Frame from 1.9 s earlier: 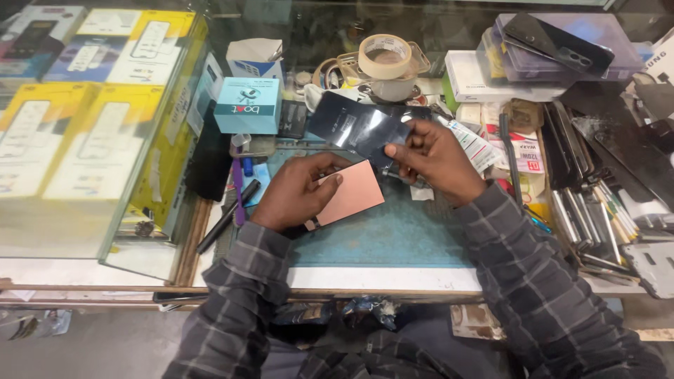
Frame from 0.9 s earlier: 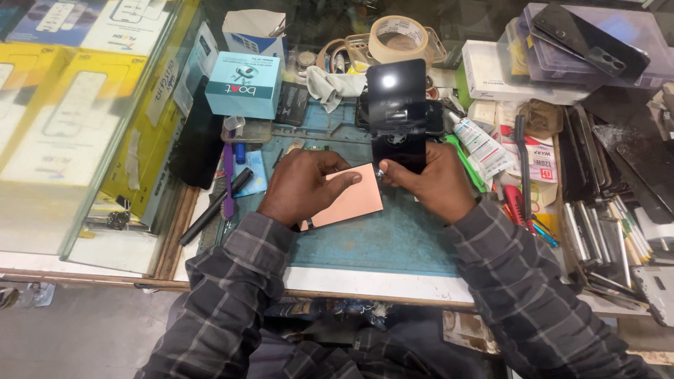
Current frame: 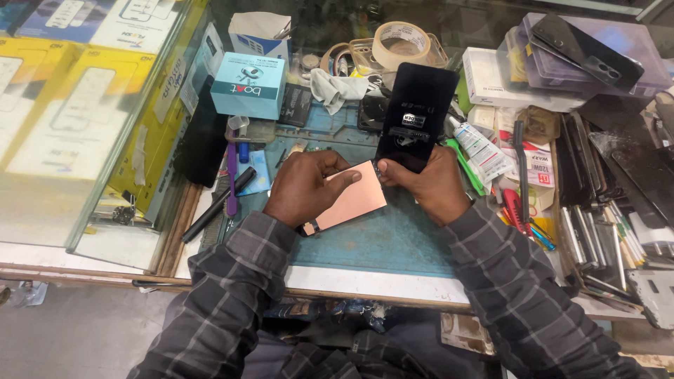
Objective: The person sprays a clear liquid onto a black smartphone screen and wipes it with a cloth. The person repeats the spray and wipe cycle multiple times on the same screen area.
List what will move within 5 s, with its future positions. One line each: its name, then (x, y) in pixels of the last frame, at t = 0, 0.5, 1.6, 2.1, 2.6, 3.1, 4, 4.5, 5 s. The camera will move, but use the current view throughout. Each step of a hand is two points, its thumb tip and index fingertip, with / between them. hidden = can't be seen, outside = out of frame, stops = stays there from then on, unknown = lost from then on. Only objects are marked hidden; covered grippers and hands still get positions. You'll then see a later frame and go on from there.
copper-backed phone display panel: (341, 198) (339, 199) (337, 206) (337, 211) (337, 212) (337, 211) (334, 212) stops
black flexible plastic film with print: (414, 121) (411, 123) (386, 132) (376, 143) (379, 144) (389, 143) (380, 148) (370, 156) (384, 166)
left hand: (358, 176)/(345, 176) (358, 179)/(347, 178) (361, 191)/(349, 184) (365, 199)/(352, 192) (366, 200)/(354, 193) (364, 199)/(352, 193) (358, 217)/(344, 192) (353, 236)/(352, 193) (350, 235)/(350, 203)
right hand: (383, 164)/(385, 161) (382, 165)/(384, 164) (387, 176)/(388, 172) (385, 181)/(386, 179) (386, 186)/(386, 183) (390, 187)/(389, 183) (386, 189)/(386, 191) (382, 185)/(384, 184) (384, 196)/(383, 190)

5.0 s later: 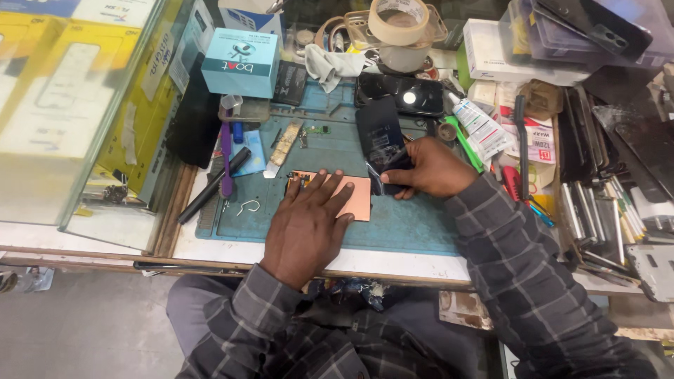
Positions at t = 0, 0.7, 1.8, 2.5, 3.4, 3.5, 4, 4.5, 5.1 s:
black flexible plastic film with print: (383, 147) (374, 150) (368, 150) (379, 152) (377, 156) (378, 159) (382, 162) (385, 170) (388, 174)

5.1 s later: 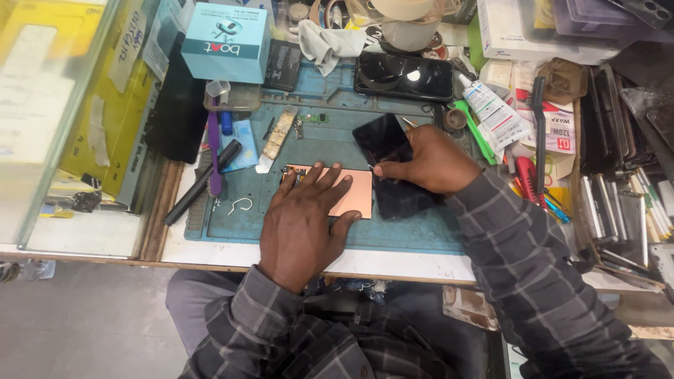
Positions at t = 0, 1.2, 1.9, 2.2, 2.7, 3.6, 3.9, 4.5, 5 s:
copper-backed phone display panel: (330, 192) (329, 192) (332, 191) (344, 187) (344, 183) (328, 161) (329, 168) (333, 169) (336, 174)
black flexible plastic film with print: (392, 165) (392, 170) (397, 163) (402, 154) (399, 154) (400, 126) (401, 129) (399, 130) (394, 134)
left hand: (355, 215)/(347, 181) (356, 216)/(346, 184) (359, 226)/(345, 148) (363, 221)/(364, 148) (364, 211)/(354, 143) (345, 163)/(307, 109) (352, 170)/(308, 112) (356, 173)/(312, 114) (361, 178)/(320, 119)
right hand: (379, 175)/(395, 169) (375, 174)/(385, 174) (380, 164)/(383, 162) (386, 156)/(385, 150) (387, 171)/(380, 127) (386, 141)/(389, 132) (386, 140)/(390, 131) (385, 140)/(388, 130) (381, 143)/(384, 142)

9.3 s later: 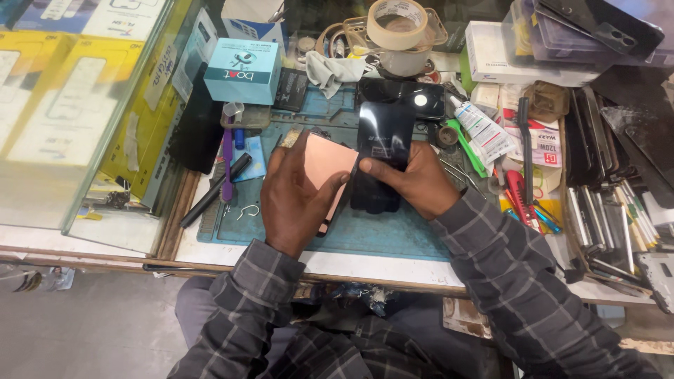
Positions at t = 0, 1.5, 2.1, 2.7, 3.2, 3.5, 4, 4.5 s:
copper-backed phone display panel: (324, 178) (327, 179) (325, 180) (323, 177) (326, 178) (328, 177) (338, 177) (330, 170)
black flexible plastic film with print: (381, 157) (381, 164) (379, 165) (380, 157) (382, 154) (386, 150) (393, 141) (422, 122)
left hand: (348, 178)/(307, 130) (347, 180)/(307, 130) (345, 179)/(305, 131) (344, 176)/(303, 131) (345, 177)/(302, 129) (346, 177)/(306, 128) (331, 168)/(324, 144) (324, 165)/(322, 153)
right hand: (367, 166)/(368, 163) (361, 178)/(365, 171) (359, 179)/(363, 172) (367, 163)/(366, 158) (366, 162)/(371, 166) (369, 161)/(375, 163) (374, 150)/(379, 148) (395, 128)/(399, 130)

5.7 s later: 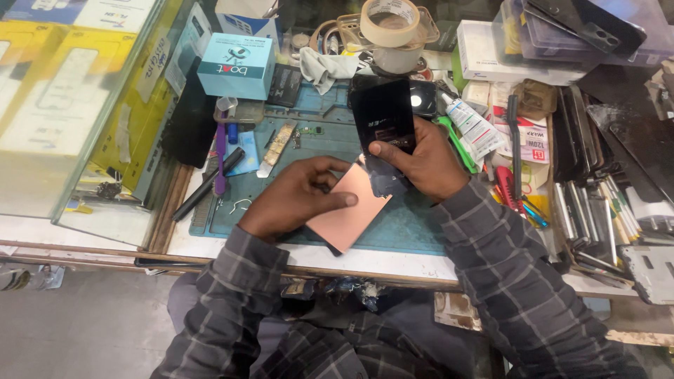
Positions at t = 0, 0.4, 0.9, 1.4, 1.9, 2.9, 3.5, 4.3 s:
copper-backed phone display panel: (348, 206) (329, 174) (310, 185) (328, 160) (340, 163) stops
black flexible plastic film with print: (385, 137) (440, 106) (408, 128) (416, 121) (407, 131) (405, 134) (407, 141) (404, 140)
left hand: (349, 197)/(353, 177) (318, 156)/(327, 145) (311, 146)/(330, 175) (317, 148)/(317, 146) (333, 155)/(328, 150) (339, 156)/(331, 146) stops
right hand: (375, 147)/(380, 134) (425, 106)/(425, 96) (394, 133)/(396, 115) (403, 131)/(402, 123) (396, 139)/(397, 133) (392, 140)/(395, 132) (384, 145)/(393, 142) (381, 147)/(383, 146)

